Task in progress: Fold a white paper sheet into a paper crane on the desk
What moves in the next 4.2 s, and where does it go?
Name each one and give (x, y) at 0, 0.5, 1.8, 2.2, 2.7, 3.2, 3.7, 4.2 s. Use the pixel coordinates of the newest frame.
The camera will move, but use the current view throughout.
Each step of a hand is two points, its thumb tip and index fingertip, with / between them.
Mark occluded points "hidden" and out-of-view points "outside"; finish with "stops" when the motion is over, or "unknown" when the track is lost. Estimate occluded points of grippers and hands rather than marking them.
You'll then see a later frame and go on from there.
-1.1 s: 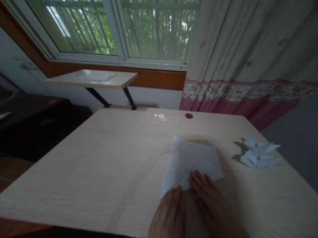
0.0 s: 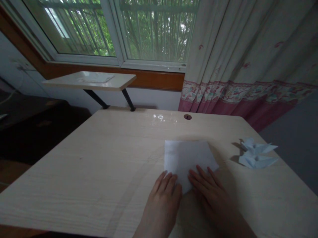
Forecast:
white paper sheet: (188, 164) (185, 168) stops
left hand: (177, 190)/(181, 188) (175, 185)/(178, 194) (183, 162)/(189, 154) (183, 162)/(189, 154) (186, 163)/(188, 154) (189, 168)/(189, 153) (189, 167)/(188, 153) (191, 170)/(188, 154)
right hand: (201, 190)/(187, 178) (201, 184)/(192, 174) (198, 186)/(191, 171) (198, 186)/(191, 171) (197, 187)/(190, 171) (203, 177)/(198, 168) (201, 168)/(200, 173) (200, 174)/(199, 180)

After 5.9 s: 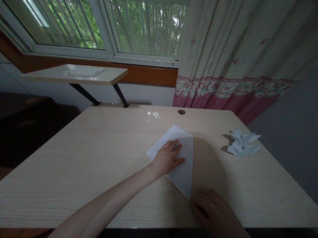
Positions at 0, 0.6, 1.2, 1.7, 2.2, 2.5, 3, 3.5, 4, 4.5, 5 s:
white paper sheet: (177, 159) (177, 160) (177, 159) (177, 159) (177, 159) (177, 160) (176, 160) (175, 158) (173, 154) (179, 154) (179, 155)
left hand: (185, 160)/(182, 146) (184, 161)/(182, 146) (184, 161)/(182, 146) (184, 161)/(182, 146) (184, 161)/(182, 146) (184, 161)/(182, 146) (184, 161)/(182, 145) (178, 160)/(181, 140) (181, 167)/(187, 168) (187, 187)/(191, 172) (183, 208)/(195, 176)
right hand: (195, 203)/(193, 212) (195, 180)/(197, 188) (194, 163)/(195, 167) (194, 165)/(193, 170) (194, 181)/(192, 187) (195, 194)/(194, 201) (194, 198)/(194, 206) (195, 176)/(196, 185) (200, 160)/(191, 151) (204, 172)/(191, 165) (200, 175)/(190, 164)

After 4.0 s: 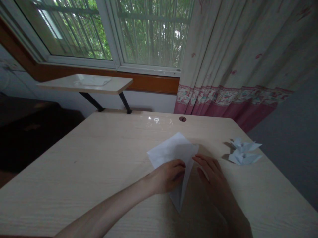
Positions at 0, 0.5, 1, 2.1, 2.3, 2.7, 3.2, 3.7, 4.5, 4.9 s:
white paper sheet: (175, 162) (180, 162) (181, 163) (183, 157) (183, 157) (181, 158) (182, 158) (178, 157) stops
left hand: (183, 176)/(189, 176) (189, 196)/(193, 181) (186, 219)/(196, 185) (178, 162)/(177, 165) (174, 156)/(173, 162) (170, 151)/(168, 158) (169, 150)/(167, 142) (184, 179)/(186, 171) (177, 178)/(183, 173) (177, 176)/(181, 170)
right hand: (202, 168)/(192, 159) (206, 182)/(193, 173) (202, 184)/(192, 172) (200, 184)/(193, 176) (202, 181)/(195, 177) (200, 179)/(198, 182) (198, 179)/(197, 184) (201, 182)/(195, 186) (199, 203)/(187, 184) (200, 203)/(187, 182)

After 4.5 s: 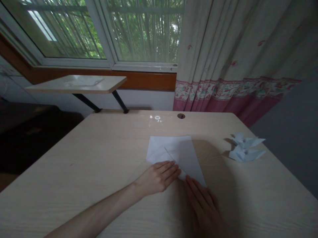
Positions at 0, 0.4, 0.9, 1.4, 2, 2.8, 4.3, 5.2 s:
left hand: (174, 178)/(181, 172) (174, 176)/(179, 170) (173, 175)/(177, 170) (172, 172)/(176, 167) (170, 161)/(174, 158) (172, 164)/(174, 159) stops
right hand: (198, 203)/(185, 184) (199, 204)/(184, 182) (199, 202)/(184, 181) (197, 200)/(182, 180) (183, 191)/(170, 177) (191, 192)/(172, 181) (194, 198)/(174, 188) (201, 203)/(179, 190)

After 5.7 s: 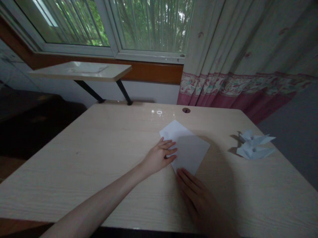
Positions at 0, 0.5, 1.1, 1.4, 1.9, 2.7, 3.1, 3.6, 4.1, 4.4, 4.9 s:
left hand: (176, 157)/(179, 152) (175, 153)/(180, 151) (173, 156)/(180, 151) (173, 158)/(179, 151) (175, 165)/(179, 151) (183, 187)/(179, 150) (186, 192)/(178, 150) (185, 191)/(179, 150) (172, 156)/(178, 152) (171, 157)/(178, 152) (178, 175)/(180, 152)
right hand: (188, 193)/(176, 177) (189, 194)/(176, 177) (187, 193)/(176, 176) (187, 193)/(176, 177) (191, 186)/(183, 171) (194, 181)/(186, 169) stops

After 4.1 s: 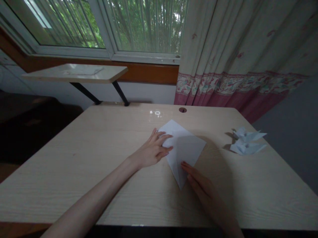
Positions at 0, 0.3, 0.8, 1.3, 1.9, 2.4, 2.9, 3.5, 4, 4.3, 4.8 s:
white paper sheet: (180, 149) (180, 150) (180, 149) (181, 149) (180, 149) (180, 150) (174, 152) (185, 160) (188, 166) (190, 169) (190, 170)
left hand: (168, 155)/(174, 150) (168, 155)/(174, 150) (174, 172)/(176, 150) (181, 189)/(174, 149) (178, 185)/(175, 149) (179, 169)/(180, 158) (174, 173)/(166, 164) (170, 173)/(172, 156) (169, 187)/(175, 165) (170, 191)/(175, 168) (169, 205)/(176, 169)
right hand: (189, 178)/(182, 167) (189, 177)/(182, 167) (189, 178)/(182, 167) (190, 176)/(182, 166) (191, 176)/(184, 165) (200, 165)/(187, 153) (200, 172)/(186, 158) (198, 197)/(183, 184) (190, 220)/(186, 189) (198, 213)/(184, 196) (207, 207)/(190, 196)

